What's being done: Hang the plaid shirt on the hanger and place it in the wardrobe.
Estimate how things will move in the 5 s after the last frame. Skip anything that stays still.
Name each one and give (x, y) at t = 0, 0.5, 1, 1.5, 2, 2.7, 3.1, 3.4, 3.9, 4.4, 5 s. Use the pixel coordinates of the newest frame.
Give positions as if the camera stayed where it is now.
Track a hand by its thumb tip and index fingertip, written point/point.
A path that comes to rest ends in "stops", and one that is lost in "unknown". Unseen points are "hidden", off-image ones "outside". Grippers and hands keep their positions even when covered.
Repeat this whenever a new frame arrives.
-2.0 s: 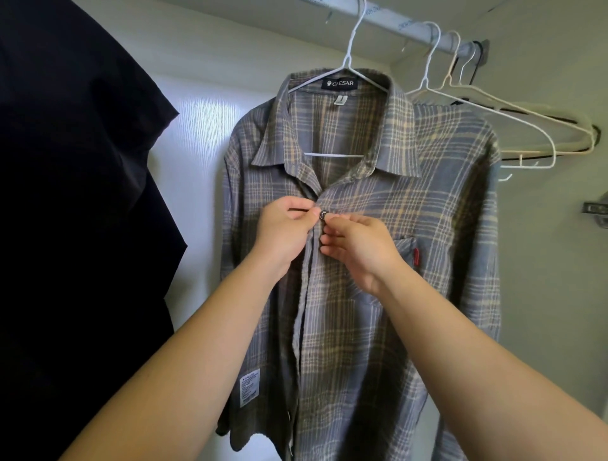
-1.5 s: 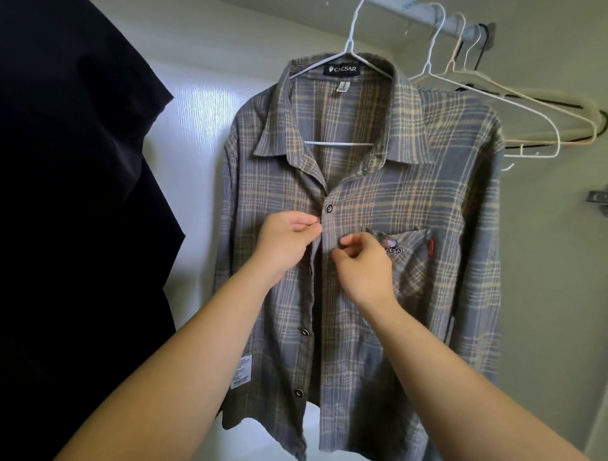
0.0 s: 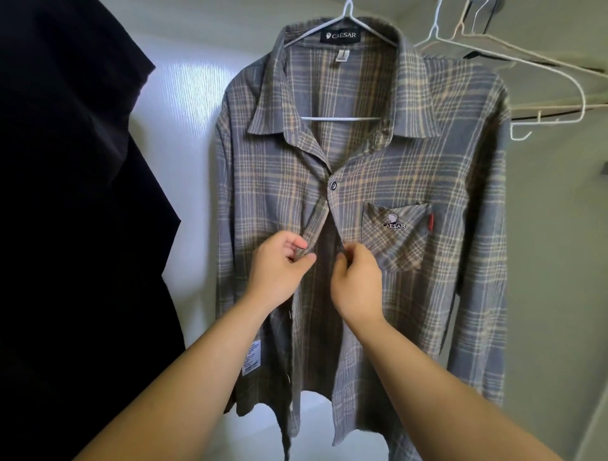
gray plaid shirt: (351, 230) (345, 229) (345, 232) (341, 232) (347, 234) (350, 236) (355, 237) (356, 236) (351, 233) (343, 226) (340, 226)
left hand: (312, 254)/(306, 248) (315, 257)/(324, 240) (319, 250)/(326, 242) (319, 253)/(322, 248) (312, 253)/(319, 247) (318, 241)/(310, 241) (318, 241)/(309, 241) (319, 242)/(310, 242) (317, 256)/(313, 249) (317, 265)/(317, 258) (324, 325)/(319, 308)
right hand: (344, 253)/(340, 254) (337, 261)/(337, 255) (337, 260)/(334, 254) (339, 260)/(327, 256) (328, 256)/(326, 256) (322, 257)/(323, 259) (330, 248)/(325, 260) (333, 251)/(328, 263) (330, 256)/(327, 273) (323, 286)/(332, 287) (327, 318)/(328, 314)

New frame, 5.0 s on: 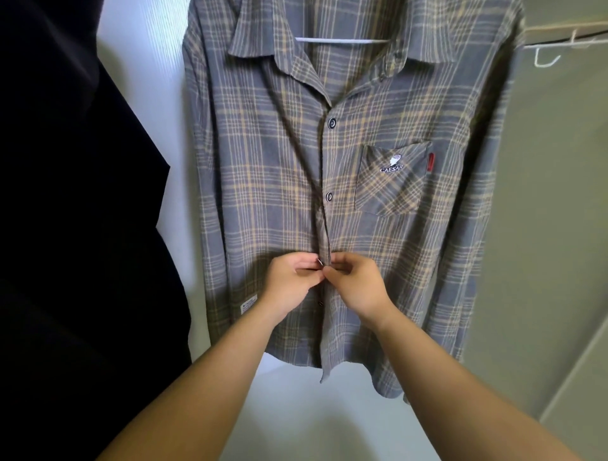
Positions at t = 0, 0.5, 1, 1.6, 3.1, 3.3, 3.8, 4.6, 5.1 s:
gray plaid shirt: (340, 173) (345, 175) (346, 175) (350, 176) (351, 180) (350, 180) (347, 180) (349, 181) (354, 180)
left hand: (323, 275)/(318, 258) (323, 264)/(316, 261) (315, 263)/(302, 261) (311, 263)/(311, 257) (326, 256)/(324, 268) (320, 257)/(321, 265) (312, 259)/(315, 263) (314, 264)/(312, 260) (310, 273)/(316, 272)
right hand: (326, 268)/(327, 264) (320, 270)/(324, 273) (326, 267)/(324, 265) (328, 265)/(326, 264) (317, 270)/(323, 275) (317, 271)/(323, 275) (316, 270)/(321, 275) (326, 273)/(321, 274) (327, 292)/(327, 292)

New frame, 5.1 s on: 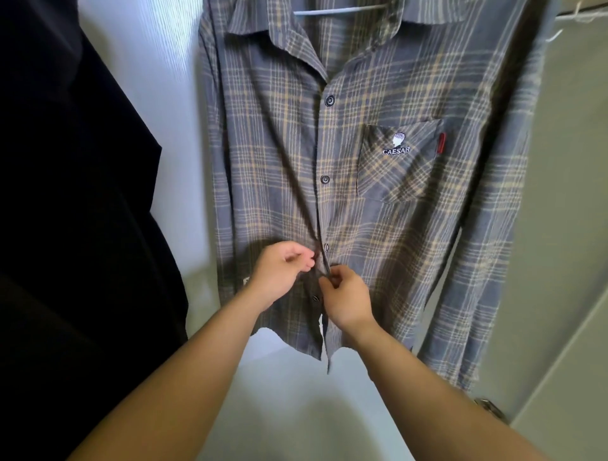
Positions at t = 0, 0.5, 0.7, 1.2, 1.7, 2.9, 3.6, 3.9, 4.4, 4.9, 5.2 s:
gray plaid shirt: (351, 162) (353, 163) (350, 163) (348, 165) (343, 164) (339, 167) (342, 168) (337, 169) (340, 170) (343, 171) (347, 170)
left hand: (307, 257)/(312, 255) (323, 310)/(321, 292) (323, 305)/(318, 302) (312, 308)/(304, 298) (307, 305)/(316, 289) (310, 305)/(315, 302) (314, 296)/(308, 300) (308, 293)/(300, 297) (305, 295)/(297, 296) (304, 295)/(296, 296) (309, 305)/(303, 296)
right hand: (324, 276)/(324, 276) (333, 294)/(326, 300) (334, 296)/(330, 303) (332, 302)/(334, 314) (326, 307)/(327, 312) (325, 311)/(313, 312) (320, 307)/(316, 309) (318, 305)/(316, 307) (318, 302)/(317, 310) (316, 306)/(311, 310) (319, 309)/(316, 315)

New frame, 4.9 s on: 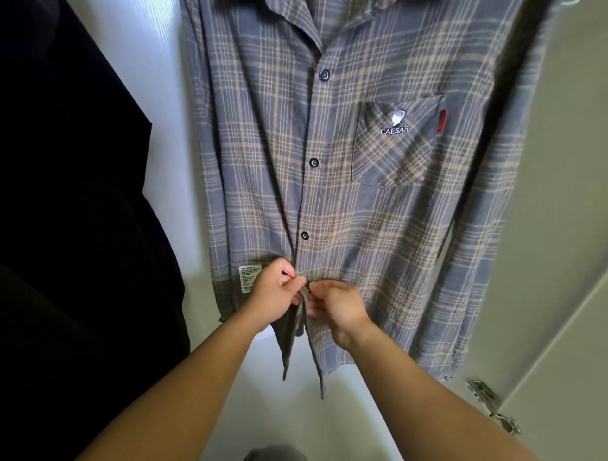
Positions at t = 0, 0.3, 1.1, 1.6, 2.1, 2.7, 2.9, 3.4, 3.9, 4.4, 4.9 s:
gray plaid shirt: (342, 150) (346, 149) (359, 140) (348, 123) (341, 109) (329, 111) (323, 110) (312, 101) (320, 106) (308, 109) (312, 112)
left hand: (301, 278)/(293, 279) (306, 288)/(300, 279) (313, 120)/(306, 116) outside outside outside outside outside outside outside outside
right hand: (313, 288)/(308, 292) (316, 292)/(312, 297) (374, 108)/(378, 112) outside outside outside outside outside outside outside outside

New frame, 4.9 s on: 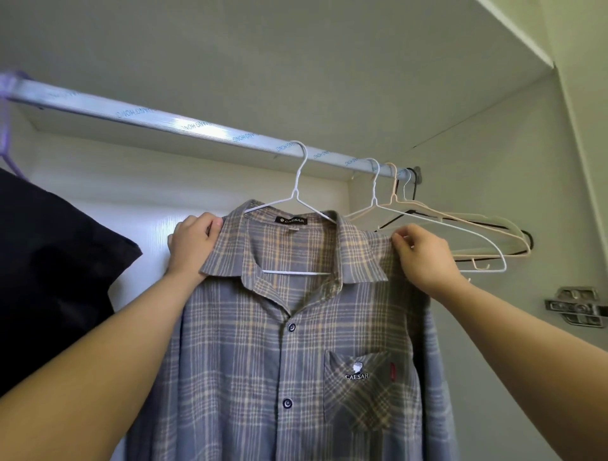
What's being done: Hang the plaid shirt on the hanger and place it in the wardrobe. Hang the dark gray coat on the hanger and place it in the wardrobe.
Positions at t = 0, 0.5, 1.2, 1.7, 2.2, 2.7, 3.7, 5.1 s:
gray plaid shirt: (295, 366) (303, 367) (317, 369) (310, 370) (293, 369) (237, 364) (143, 330) hidden
thin white wire hanger: (295, 202) (295, 202) (298, 201) (296, 201) (289, 198) (198, 185) (159, 174) hidden
white hanger with rounded ends and small hooks: (385, 224) (385, 224) (385, 224) (385, 224) (385, 224) (385, 224) (397, 232) (513, 276)
left hand: (214, 219)/(219, 229) (190, 243)/(195, 251) (187, 255)/(198, 248) (213, 230)/(226, 230) (250, 209)/(235, 214) (198, 173)/(203, 190) (385, 217)/(383, 226) (529, 241)/(512, 224)
right hand: (395, 234)/(391, 238) (398, 226)/(391, 252) (399, 226)/(405, 238) (383, 223)/(386, 242) (364, 224)/(365, 240) (272, 220)/(274, 243) (484, 240)/(479, 226) outside

